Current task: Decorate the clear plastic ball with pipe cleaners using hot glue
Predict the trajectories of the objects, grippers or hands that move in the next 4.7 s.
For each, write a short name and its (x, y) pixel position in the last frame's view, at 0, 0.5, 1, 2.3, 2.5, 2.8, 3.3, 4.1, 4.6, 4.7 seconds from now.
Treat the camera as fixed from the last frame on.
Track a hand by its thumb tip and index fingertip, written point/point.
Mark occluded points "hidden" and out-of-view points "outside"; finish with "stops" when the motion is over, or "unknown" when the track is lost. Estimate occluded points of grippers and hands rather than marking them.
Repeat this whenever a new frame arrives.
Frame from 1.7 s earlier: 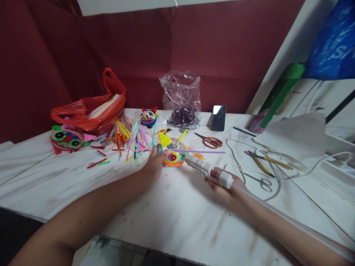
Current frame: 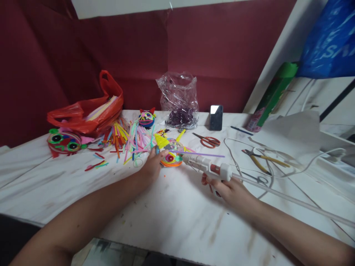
white hot glue gun: (211, 168) (211, 167) (212, 166) (205, 169) (206, 158) stops
long purple pipe cleaner: (199, 154) (199, 154) (198, 151) (197, 155) (189, 155) (183, 156) (181, 157) stops
left hand: (167, 150)/(161, 142) (167, 150)/(162, 142) (167, 150)/(162, 142) (167, 151)/(161, 143) (168, 152)/(163, 145) (169, 153)/(163, 145) (172, 153)/(166, 145) (175, 156)/(165, 143) stops
right hand: (209, 179)/(204, 184) (209, 178)/(205, 185) (209, 178)/(205, 185) (207, 174)/(203, 171) (194, 164)/(187, 157) (188, 162)/(179, 160) (187, 164)/(179, 162) (185, 165)/(178, 162) (187, 164)/(180, 163) (188, 163)/(182, 163)

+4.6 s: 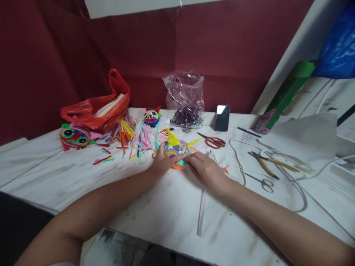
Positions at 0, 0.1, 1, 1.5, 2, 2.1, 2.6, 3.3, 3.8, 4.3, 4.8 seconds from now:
clear plastic ball decorated with pipe cleaners and yellow ears: (177, 154) (177, 154) (179, 154) (180, 154) (178, 152) (175, 150) (172, 148) (173, 147) (170, 145) (170, 145) (175, 151)
white hot glue gun: (211, 158) (211, 158) (211, 158) (211, 158) (211, 158) (211, 158) (211, 158) (209, 165) (211, 165) (225, 153) (215, 173)
long purple pipe cleaner: (184, 156) (183, 156) (187, 156) (188, 158) (191, 154) (193, 153) (186, 158) (195, 168) (190, 159) (187, 162) (195, 177)
left hand: (181, 156)/(169, 141) (180, 155)/(169, 141) (181, 156)/(171, 141) (182, 158)/(172, 141) (177, 152)/(168, 140) (174, 150)/(165, 139) (172, 148)/(162, 137) (168, 148)/(163, 135) (165, 145)/(159, 134) (165, 146)/(159, 136) (173, 154)/(165, 136)
right hand: (191, 163)/(184, 162) (191, 161)/(186, 161) (191, 158)/(192, 161) (193, 160)/(196, 163) (198, 153)/(196, 154) (205, 148)/(201, 150) (195, 165)/(195, 168) (221, 173)/(221, 170) (224, 175)/(221, 172) (226, 163)/(219, 163) (219, 179)/(215, 182)

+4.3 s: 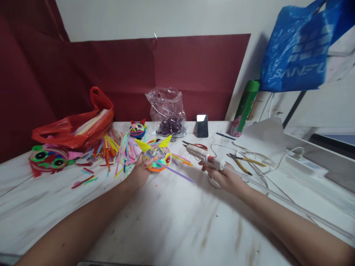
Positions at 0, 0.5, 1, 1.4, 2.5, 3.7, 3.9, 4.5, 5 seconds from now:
clear plastic ball decorated with pipe cleaners and yellow ears: (157, 157) (162, 162) stops
white hot glue gun: (206, 159) (199, 179) (193, 184) (193, 185) (193, 182) (193, 183) (193, 183) (196, 177) (195, 181)
long purple pipe cleaner: (175, 172) (183, 186) (183, 184) (183, 184) (182, 181) hidden hidden (185, 177) (185, 184)
left hand: (152, 159)/(146, 149) (160, 166)/(151, 149) (161, 168)/(152, 150) (162, 167)/(151, 149) (162, 166)/(152, 150) (163, 167)/(153, 151) (163, 165)/(152, 150) (159, 164)/(149, 149) (162, 165)/(150, 149)
right hand: (207, 168)/(203, 169) (202, 185)/(199, 188) (199, 189)/(192, 189) (199, 189)/(194, 191) (200, 188)/(199, 193) (199, 188)/(199, 193) (199, 189)/(198, 192) (200, 185)/(202, 190) (199, 188)/(201, 193)

